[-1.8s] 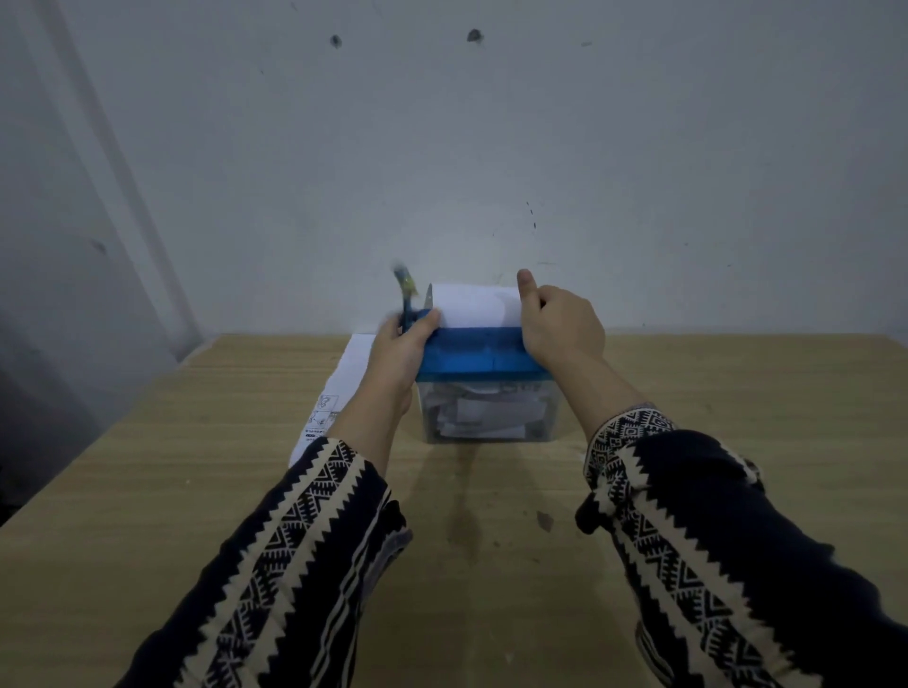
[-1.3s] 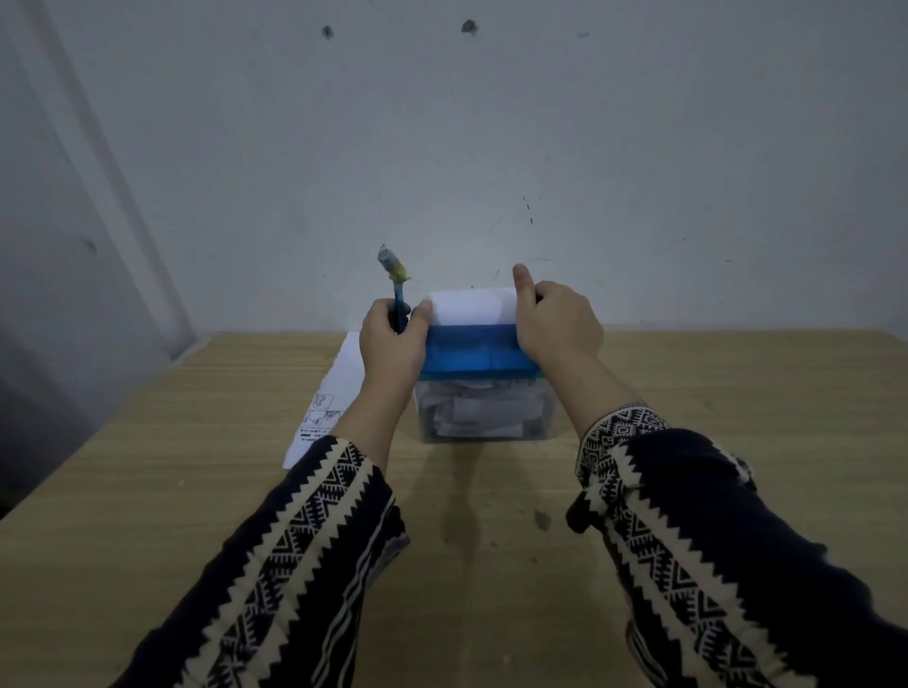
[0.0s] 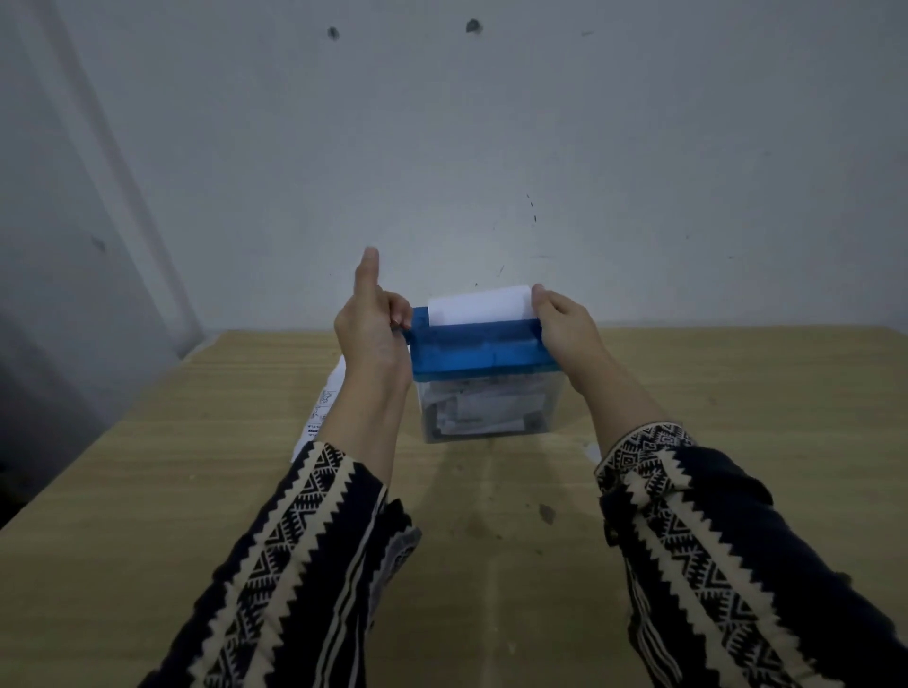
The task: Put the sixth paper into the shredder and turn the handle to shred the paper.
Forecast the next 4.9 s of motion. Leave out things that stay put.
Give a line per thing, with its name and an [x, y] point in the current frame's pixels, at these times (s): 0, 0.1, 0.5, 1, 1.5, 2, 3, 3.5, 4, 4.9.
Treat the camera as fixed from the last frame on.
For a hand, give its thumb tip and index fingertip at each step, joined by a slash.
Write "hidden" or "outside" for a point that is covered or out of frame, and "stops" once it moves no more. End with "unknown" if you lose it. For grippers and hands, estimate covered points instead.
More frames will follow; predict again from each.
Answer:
left hand: [380, 251]/[389, 298] [358, 259]/[396, 279] [405, 299]/[383, 319] [402, 341]/[424, 345] [397, 370]/[412, 373] [420, 287]/[435, 346] [427, 287]/[402, 301] [399, 358]/[407, 372] [389, 314]/[421, 359] [438, 317]/[429, 363]
right hand: [536, 283]/[519, 303] [527, 284]/[517, 305] [525, 286]/[520, 306] [526, 287]/[521, 308] [521, 289]/[520, 310] [518, 287]/[522, 308] [514, 288]/[513, 272] [532, 289]/[510, 281] [527, 290]/[508, 282] [529, 288]/[509, 288]

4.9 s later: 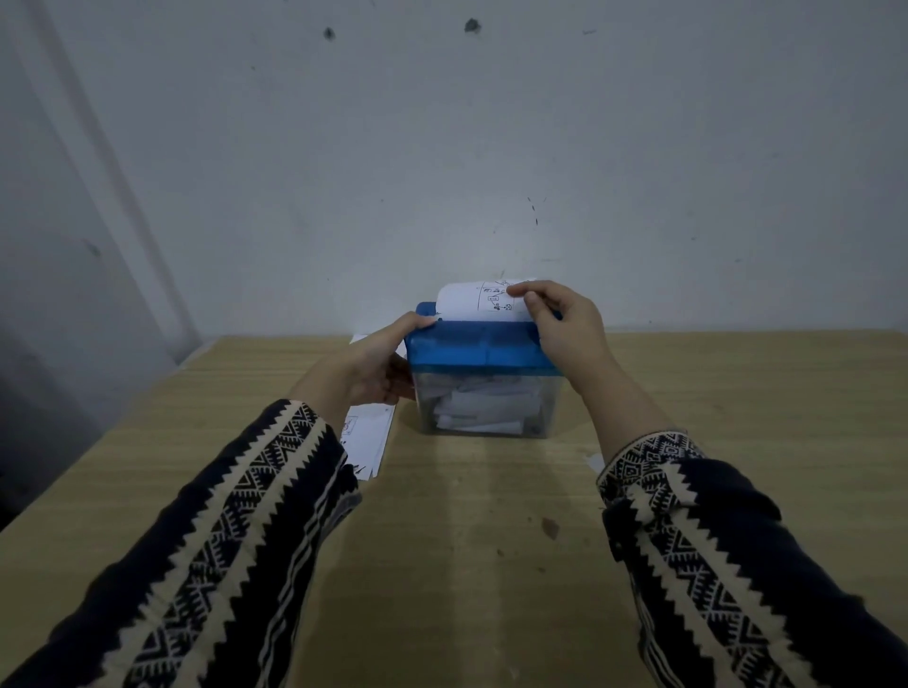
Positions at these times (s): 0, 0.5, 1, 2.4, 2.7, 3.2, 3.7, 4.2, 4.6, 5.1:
white paper with printed drawings: [482, 301] [482, 303] [481, 309] [481, 287] stops
left hand: [437, 324]/[428, 370] [433, 322]/[434, 321] [425, 311]/[412, 304] [404, 338]/[412, 350] [399, 362]/[404, 368] [395, 362]/[409, 393] [434, 288]/[398, 373] [437, 304]/[441, 326] [431, 301]/[415, 259] [418, 240]/[413, 275]
right hand: [530, 294]/[510, 294] [527, 294]/[509, 294] [527, 288]/[510, 293] [535, 282]/[524, 281] [531, 282]/[522, 282] stops

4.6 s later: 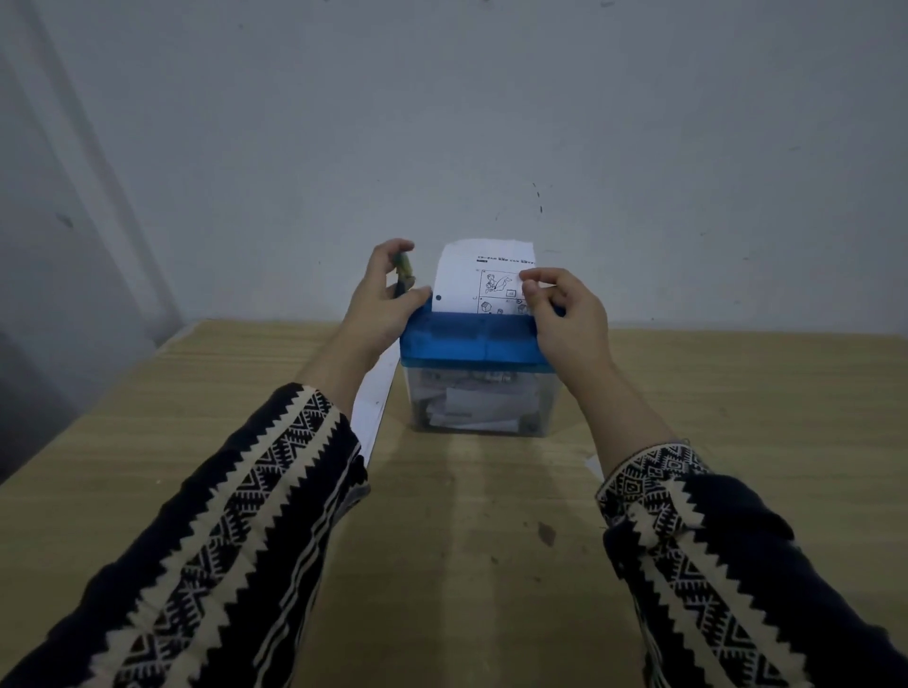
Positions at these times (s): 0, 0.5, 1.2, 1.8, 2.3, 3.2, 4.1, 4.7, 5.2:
white paper with printed drawings: [484, 277] [485, 274] [476, 274] [474, 275] [472, 278] [477, 294] stops
left hand: [428, 290]/[413, 245] [416, 223]/[410, 261] [389, 347]/[385, 390] [401, 352]/[422, 376] [429, 260]/[447, 304] [389, 318]/[399, 334] [385, 355]/[400, 390] [421, 281]/[411, 387] [433, 309]/[430, 339]
right hand: [530, 282]/[522, 280] [530, 283]/[523, 279] [522, 283]/[522, 272] [520, 284]/[520, 286] [518, 287]/[517, 288] [523, 279]/[522, 289] [523, 277]/[522, 288] [523, 279]/[525, 294] [521, 282]/[521, 300]

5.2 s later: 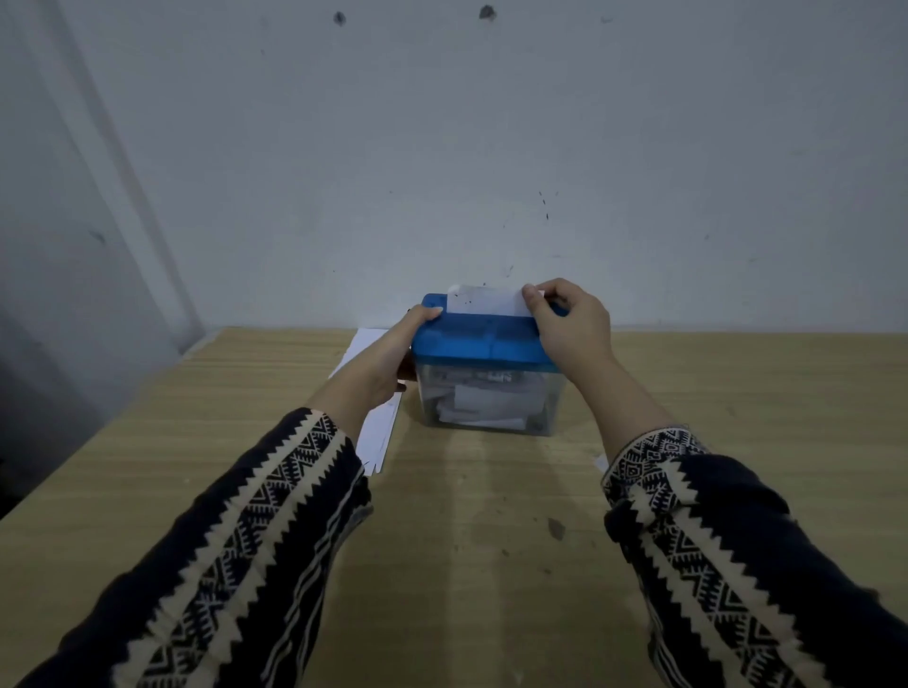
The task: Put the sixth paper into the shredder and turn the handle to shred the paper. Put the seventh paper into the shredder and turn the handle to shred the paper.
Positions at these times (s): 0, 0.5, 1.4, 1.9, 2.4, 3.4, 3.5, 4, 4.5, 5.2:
white printed paper sheet: [376, 421] [376, 421] [376, 421] [376, 421] [376, 421] [357, 391] [361, 406] [359, 397] [355, 395] [351, 396]
left hand: [444, 314]/[441, 343] [436, 295]/[421, 293] [404, 372]/[408, 399] [390, 363]/[412, 383] [374, 385]/[330, 389] [334, 409]/[315, 413] [337, 418]/[311, 400] [419, 441]/[338, 405] [395, 430]/[369, 423] [386, 429]/[366, 444]
right hand: [528, 286]/[529, 303] [528, 283]/[527, 303] [529, 281]/[523, 300] [526, 284]/[524, 301] [532, 287]/[528, 300] [501, 293]/[524, 297] stops

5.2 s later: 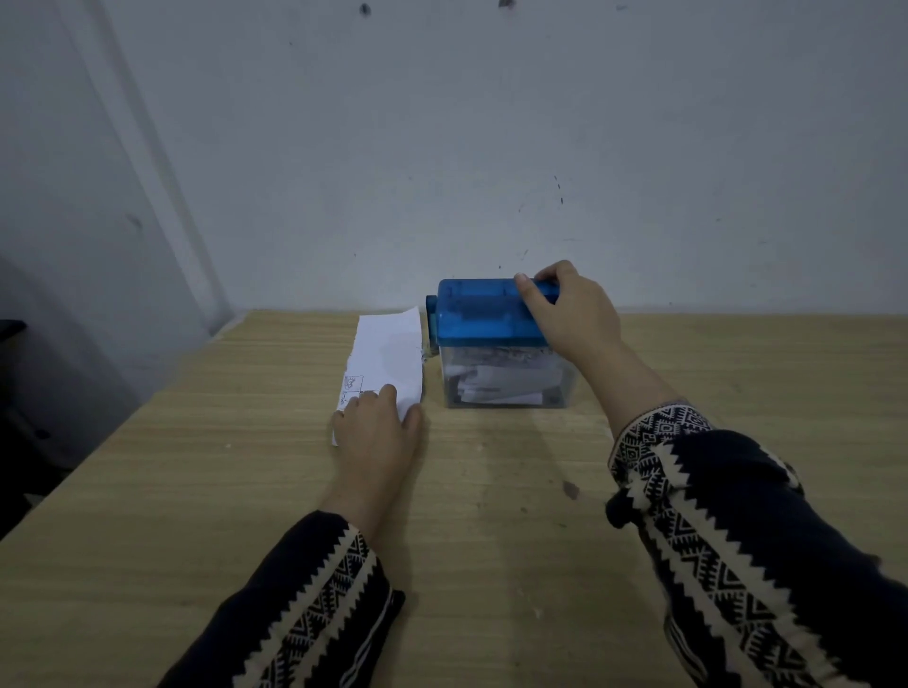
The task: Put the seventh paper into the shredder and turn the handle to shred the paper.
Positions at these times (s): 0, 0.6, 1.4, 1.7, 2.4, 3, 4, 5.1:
white printed paper sheet: [384, 363] [384, 364] [398, 245] [479, 217] [509, 253] [535, 261] [529, 258] [516, 272]
left hand: [410, 401]/[392, 415] [399, 397]/[389, 422] [346, 251]/[370, 249] [422, 234]/[428, 242] [469, 254]/[465, 287] [473, 258]/[473, 282] [479, 273]/[481, 291] [454, 285]/[420, 318]
right hand: [520, 272]/[540, 278] [519, 273]/[540, 278] [520, 273]/[539, 278] [513, 290]/[544, 283] [529, 257]/[530, 273] [547, 275]/[551, 261] [546, 273]/[546, 261] [565, 255]/[557, 280]

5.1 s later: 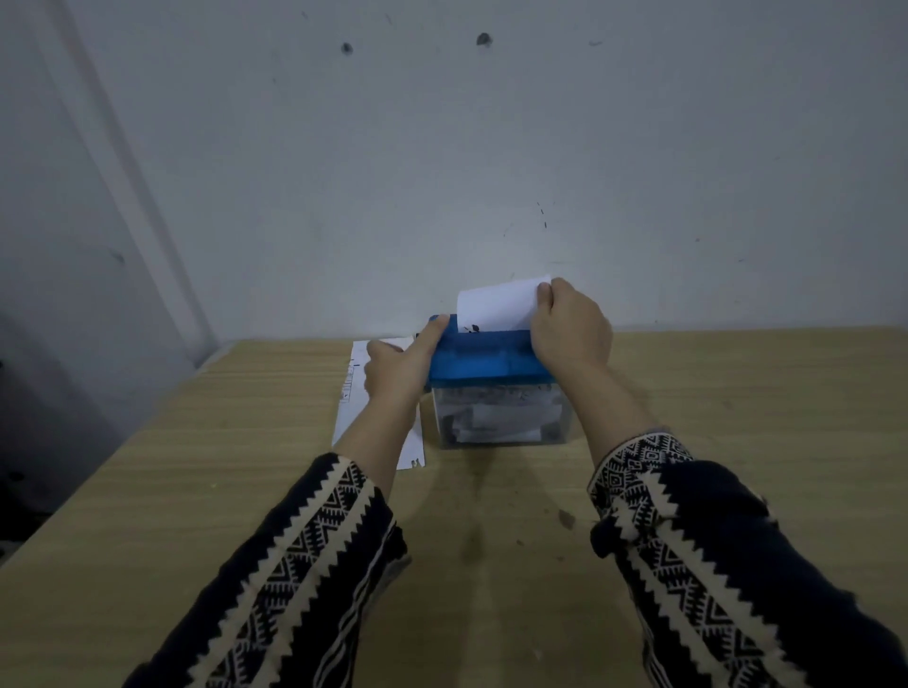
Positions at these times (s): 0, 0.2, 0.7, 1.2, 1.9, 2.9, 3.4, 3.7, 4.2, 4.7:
white printed paper sheet: [501, 306] [501, 305] [498, 307] [497, 309] [490, 316] [488, 313] [488, 315] stops
left hand: [441, 314]/[408, 347] [455, 320]/[440, 373] [451, 325]/[454, 341] [444, 310]/[416, 285] [416, 378]/[415, 382] [450, 279]/[447, 334] [440, 272]/[419, 298] [437, 267]/[411, 302] [400, 293]/[406, 325] [403, 287]/[414, 316]
right hand: [550, 282]/[544, 306] [551, 283]/[547, 307] [549, 286]/[545, 308] [548, 283]/[546, 296] [543, 284]/[540, 316] [533, 279]/[536, 322] [533, 274]/[538, 313] [537, 272]/[538, 323] [527, 288]/[530, 307] [538, 287]/[542, 309]

